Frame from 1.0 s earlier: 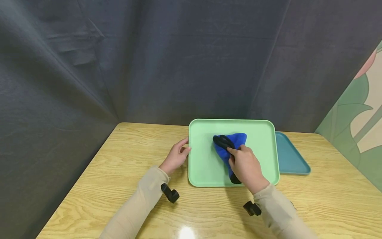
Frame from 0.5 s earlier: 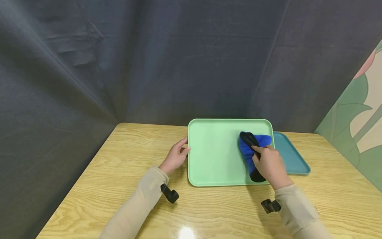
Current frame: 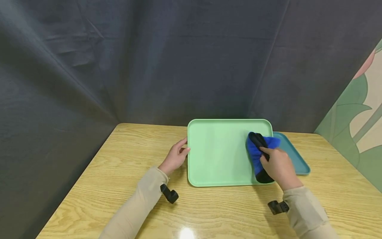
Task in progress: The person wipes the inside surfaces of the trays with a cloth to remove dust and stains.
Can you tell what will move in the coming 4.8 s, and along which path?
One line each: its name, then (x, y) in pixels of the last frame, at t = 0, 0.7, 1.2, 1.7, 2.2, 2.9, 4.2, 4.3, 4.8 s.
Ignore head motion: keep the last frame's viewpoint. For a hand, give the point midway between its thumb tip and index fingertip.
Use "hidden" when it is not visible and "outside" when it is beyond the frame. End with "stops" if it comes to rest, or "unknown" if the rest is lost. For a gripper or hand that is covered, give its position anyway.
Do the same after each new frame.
blue and black cloth: (261, 151) (239, 153) (212, 153) (203, 157) (207, 157) (244, 157) (248, 158) (244, 159) (219, 159)
right hand: (265, 151) (239, 154) (212, 157) (203, 164) (212, 164) (248, 160) (250, 160) (246, 161) (221, 163)

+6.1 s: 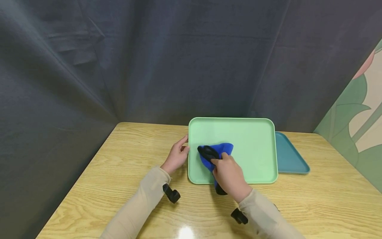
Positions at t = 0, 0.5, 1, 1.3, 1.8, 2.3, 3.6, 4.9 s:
blue and black cloth: (215, 158) (239, 158) (261, 159) (261, 159) (239, 159) (215, 159) (233, 160) (250, 162)
right hand: (218, 164) (242, 162) (264, 162) (262, 162) (240, 163) (217, 165) (237, 165) (251, 166)

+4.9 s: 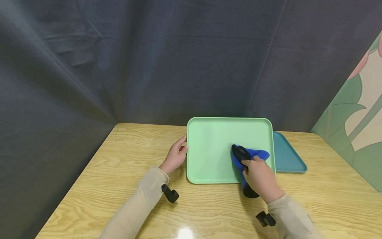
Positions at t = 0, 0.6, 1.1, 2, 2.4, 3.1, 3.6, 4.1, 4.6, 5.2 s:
blue and black cloth: (247, 162) (219, 161) (204, 162) (232, 160) (252, 162) (255, 163) (236, 163) (214, 163) (202, 164) (215, 164)
right hand: (248, 166) (221, 167) (206, 170) (235, 166) (255, 166) (256, 167) (236, 166) (215, 168) (202, 173) (218, 171)

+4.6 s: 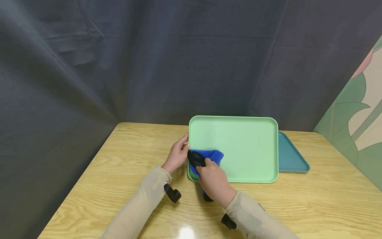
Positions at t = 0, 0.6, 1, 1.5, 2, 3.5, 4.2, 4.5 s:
blue and black cloth: (204, 163) (217, 164) (240, 163) (265, 166) (254, 166) (204, 167) (241, 167) (260, 168)
right hand: (203, 173) (220, 170) (244, 169) (268, 171) (255, 171) (210, 180) (245, 173) (262, 172)

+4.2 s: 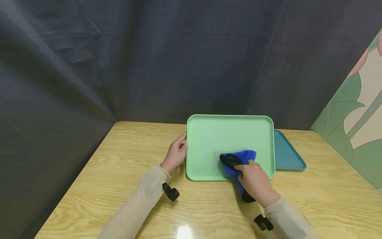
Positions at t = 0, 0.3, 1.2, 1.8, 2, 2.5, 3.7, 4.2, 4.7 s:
blue and black cloth: (238, 165) (256, 166) (256, 166) (227, 166) (217, 166) (203, 167) (220, 168) (243, 168) (262, 170)
right hand: (242, 171) (259, 170) (259, 170) (230, 171) (220, 171) (206, 175) (225, 177) (248, 175) (266, 175)

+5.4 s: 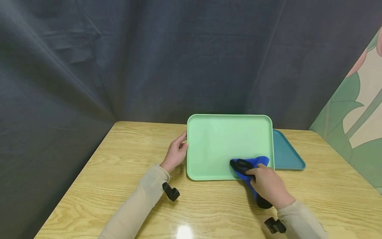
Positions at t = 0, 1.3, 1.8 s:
blue and black cloth: (251, 171) (203, 171) hidden
right hand: (253, 177) (207, 180) unknown

